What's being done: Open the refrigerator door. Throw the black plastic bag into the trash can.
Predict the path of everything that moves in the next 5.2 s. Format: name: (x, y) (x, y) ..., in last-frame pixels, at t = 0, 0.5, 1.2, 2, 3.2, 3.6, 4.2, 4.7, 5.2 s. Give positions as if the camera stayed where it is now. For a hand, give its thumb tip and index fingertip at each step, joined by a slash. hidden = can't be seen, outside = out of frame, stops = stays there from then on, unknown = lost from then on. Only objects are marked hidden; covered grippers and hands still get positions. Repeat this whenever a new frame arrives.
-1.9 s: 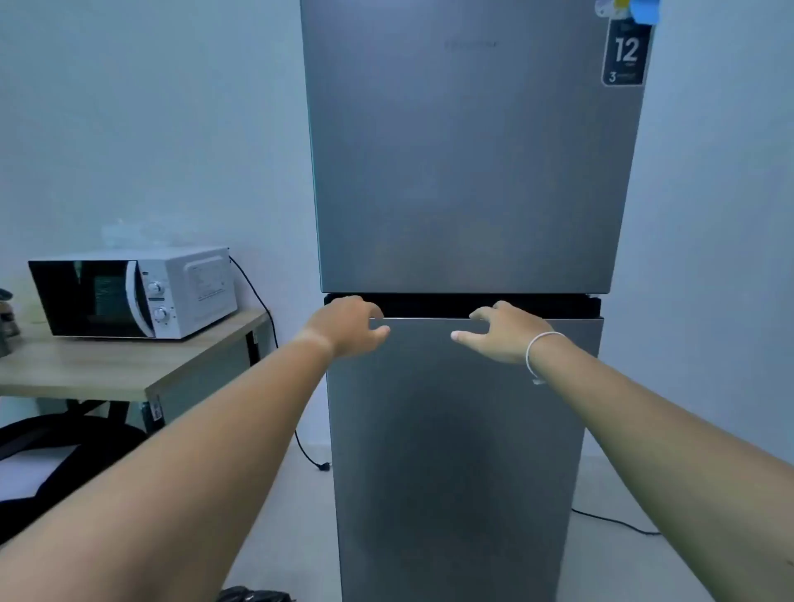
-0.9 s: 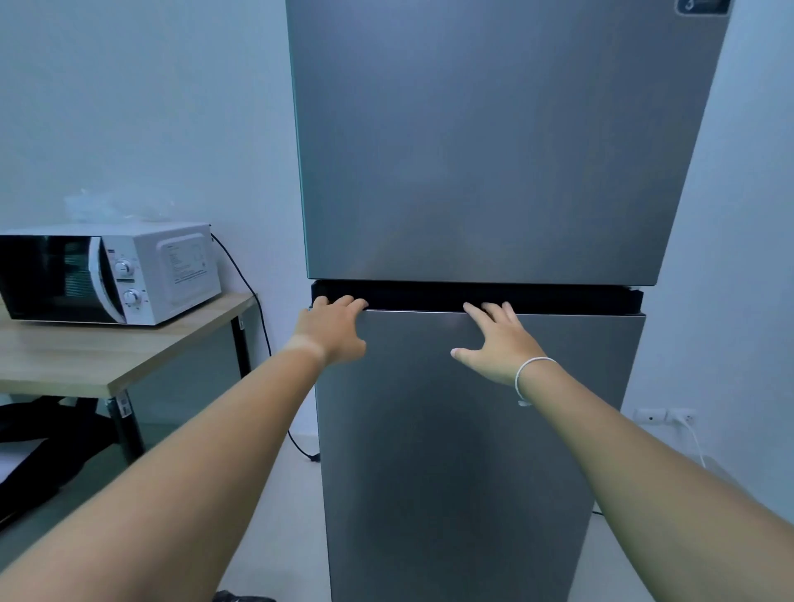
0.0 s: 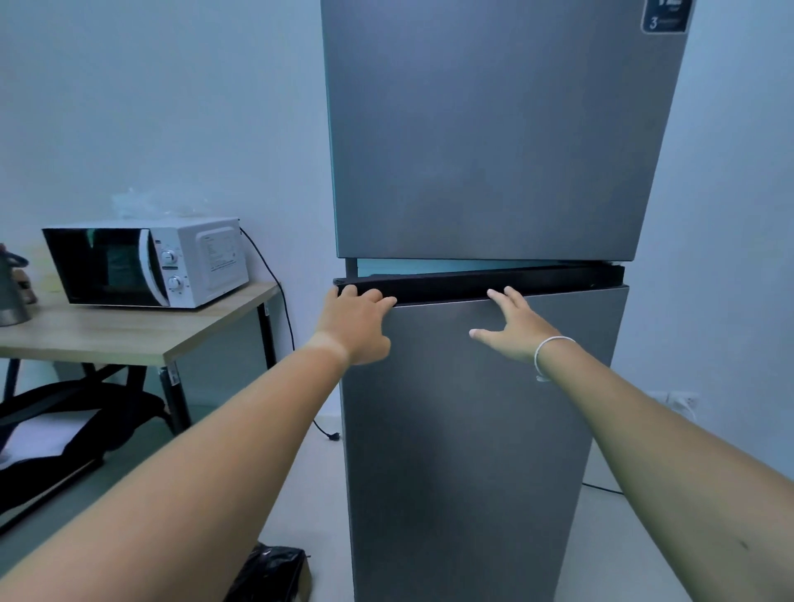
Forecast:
grey lower refrigerator door: (471, 441) (517, 503) (634, 587) (673, 527) (582, 572) stops
left hand: (382, 332)/(394, 292) (474, 340)/(477, 332) outside outside (588, 441)/(573, 417) (482, 457)/(473, 432) (414, 482)/(411, 479) (412, 483)/(413, 477) (420, 468)/(419, 465)
right hand: (473, 331)/(490, 289) (522, 404)/(561, 340) outside outside (709, 479)/(718, 407) (559, 494)/(565, 447) (457, 501)/(466, 484) (437, 488)/(445, 476) (438, 491)/(445, 477)

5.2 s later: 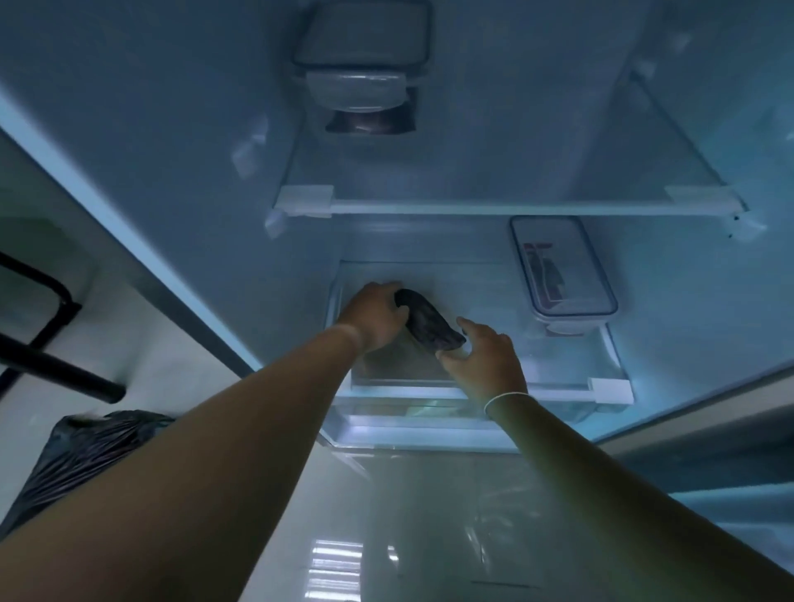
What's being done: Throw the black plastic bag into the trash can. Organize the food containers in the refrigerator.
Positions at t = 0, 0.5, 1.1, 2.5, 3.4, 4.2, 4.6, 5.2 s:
small black plastic bag: (428, 321) (424, 330) (377, 409) hidden hidden hidden hidden hidden
long clear lidded food container: (562, 272) (562, 272) (562, 272) (562, 272) (562, 272) (567, 274) (569, 308) outside
left hand: (403, 305)/(400, 293) (402, 299)/(397, 293) (324, 384)/(340, 373) outside (495, 324)/(495, 323) (543, 282)/(500, 269) (538, 323)/(518, 322) (616, 376)/(620, 396)
right hand: (440, 349)/(456, 316) (437, 363)/(441, 344) (413, 432)/(408, 403) (258, 444)/(258, 407) (593, 338)/(592, 332) (591, 296)/(607, 300) (578, 329)/(570, 345) (736, 380)/(680, 392)

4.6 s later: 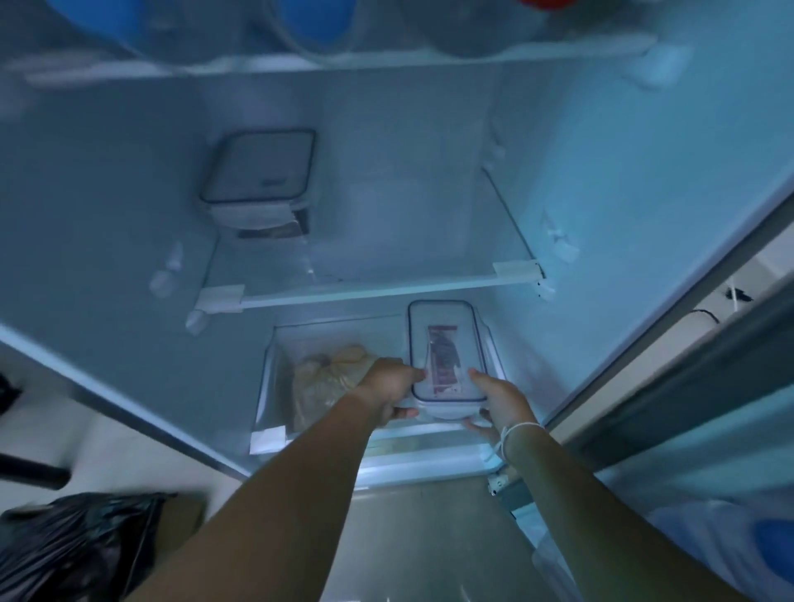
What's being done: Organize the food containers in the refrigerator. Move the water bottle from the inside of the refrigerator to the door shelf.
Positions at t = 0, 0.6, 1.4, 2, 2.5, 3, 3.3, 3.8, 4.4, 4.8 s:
long clear lidded food container: (445, 356) (445, 400) (384, 235) (371, 204) (368, 188) stops
small blue-label water bottle: (316, 22) (316, 22) (316, 22) (316, 22) (316, 22) (316, 22) (316, 22) (316, 22) (316, 22) outside
larger blue-capped water bottle: (143, 22) (143, 22) (143, 22) (143, 22) (143, 22) (143, 22) (143, 22) (143, 22) (143, 22) outside
left hand: (428, 369)/(419, 367) (407, 422)/(404, 435) (286, 241)/(280, 218) (274, 220)/(285, 177) (271, 223)/(284, 177) (272, 223)/(284, 175) (273, 222)/(282, 167) (192, 172)/(230, 131) outside outside
right hand: (462, 369)/(463, 381) (479, 414)/(469, 423) (430, 235)/(414, 267) (410, 200)/(410, 253) (389, 173)/(397, 221) (398, 163)/(406, 216) (398, 151)/(432, 180) (267, 156)/(312, 145) outside (257, 13)/outside

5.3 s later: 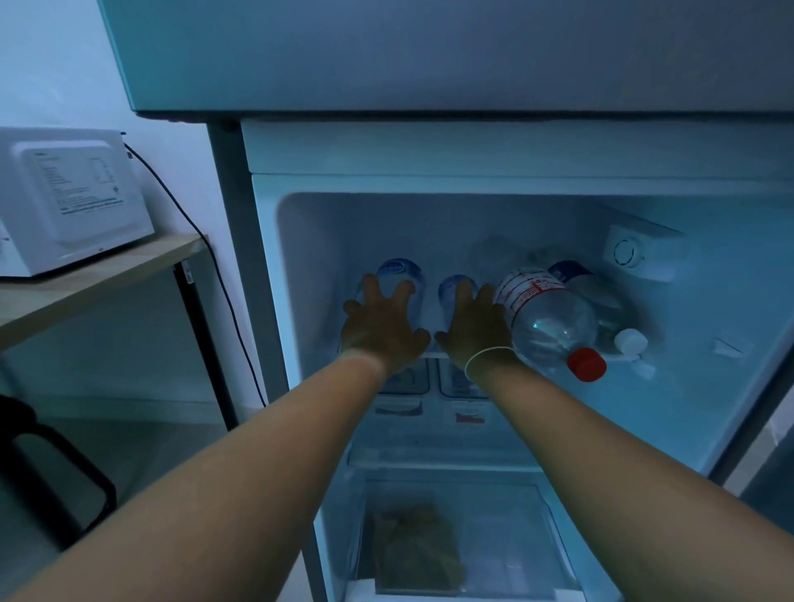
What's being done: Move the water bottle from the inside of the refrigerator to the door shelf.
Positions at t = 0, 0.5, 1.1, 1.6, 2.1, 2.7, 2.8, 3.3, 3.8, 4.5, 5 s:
small blue-label water bottle: (459, 302) (457, 304) (473, 331) (510, 354) (585, 467) (680, 568) outside outside hidden hidden outside
larger blue-capped water bottle: (399, 289) (400, 290) (404, 294) (417, 297) (442, 300) (458, 297) (460, 297) (468, 307) (473, 322) stops
left hand: (423, 328)/(410, 289) (424, 330)/(413, 287) (413, 347)/(403, 280) (449, 357)/(419, 284) (489, 362)/(458, 290) (517, 356)/(488, 289) (515, 356)/(487, 292) (547, 388)/(533, 329) outside/(737, 568) outside outside
right hand: (443, 329)/(458, 285) (448, 331)/(460, 286) (461, 366)/(487, 309) (506, 392)/(520, 359) (601, 468)/(609, 425) (694, 575)/(687, 512) outside/(722, 549) outside unknown

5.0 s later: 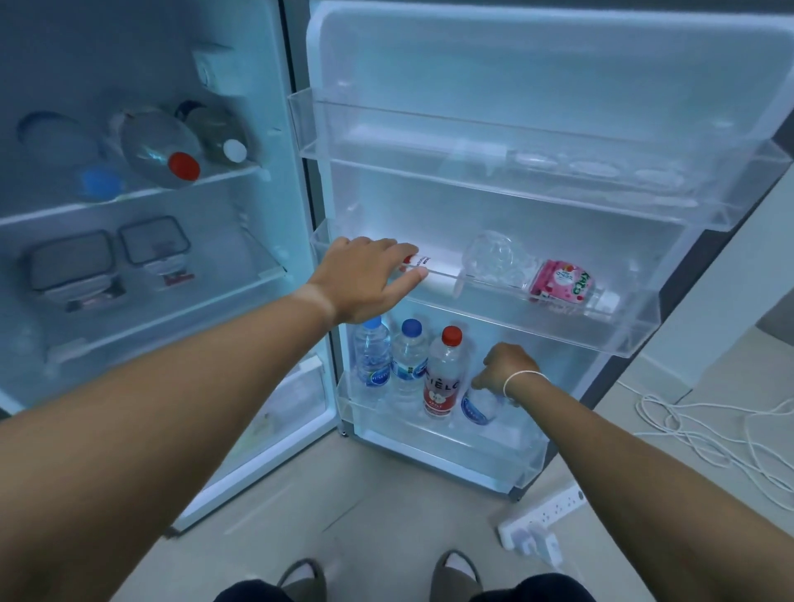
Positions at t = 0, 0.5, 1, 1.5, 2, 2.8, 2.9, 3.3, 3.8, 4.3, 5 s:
clear bottle with pink label: (540, 276) (540, 276) (540, 276) (533, 273) (557, 263) (547, 408) (542, 416) (527, 416) (518, 417) (517, 418) (540, 441)
right hand: (473, 386)/(487, 373) (483, 374)/(492, 331) (491, 313)/(483, 327) (537, 291)/(559, 278) (557, 273)/(574, 262) (545, 416)/(546, 356) (536, 424)/(539, 365) (523, 411)/(525, 383) (518, 407)/(513, 390) (520, 407)/(517, 386) (537, 404)/(534, 374)

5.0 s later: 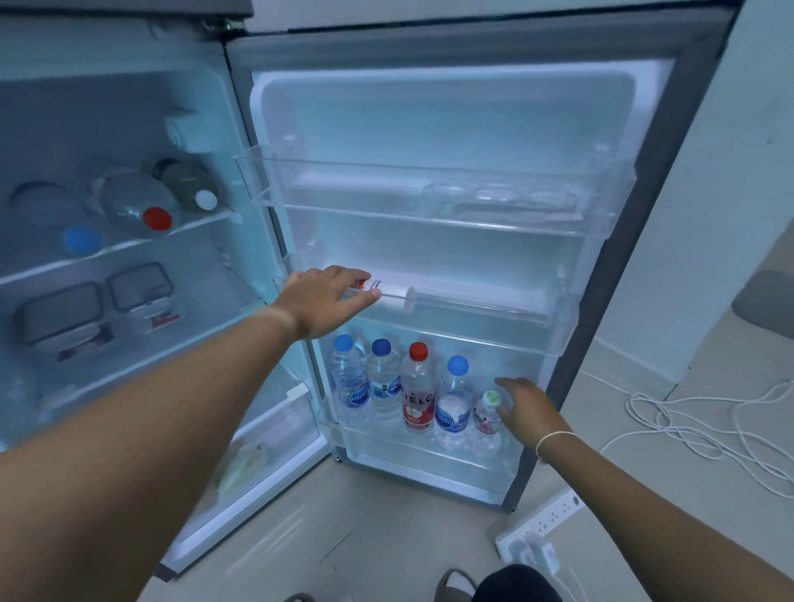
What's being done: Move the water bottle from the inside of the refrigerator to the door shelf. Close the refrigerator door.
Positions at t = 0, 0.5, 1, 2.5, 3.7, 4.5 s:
grey lower refrigerator door: (440, 279) (440, 279) (442, 316) (280, 568) (96, 373) (139, 312)
left hand: (375, 291)/(369, 276) (369, 295)/(362, 277) (352, 298)/(347, 280) (133, 393)/(173, 369) outside outside
right hand: (498, 409)/(496, 381) (619, 287)/(607, 288) (645, 251)/(627, 250) (412, 493)/(412, 496) outside outside

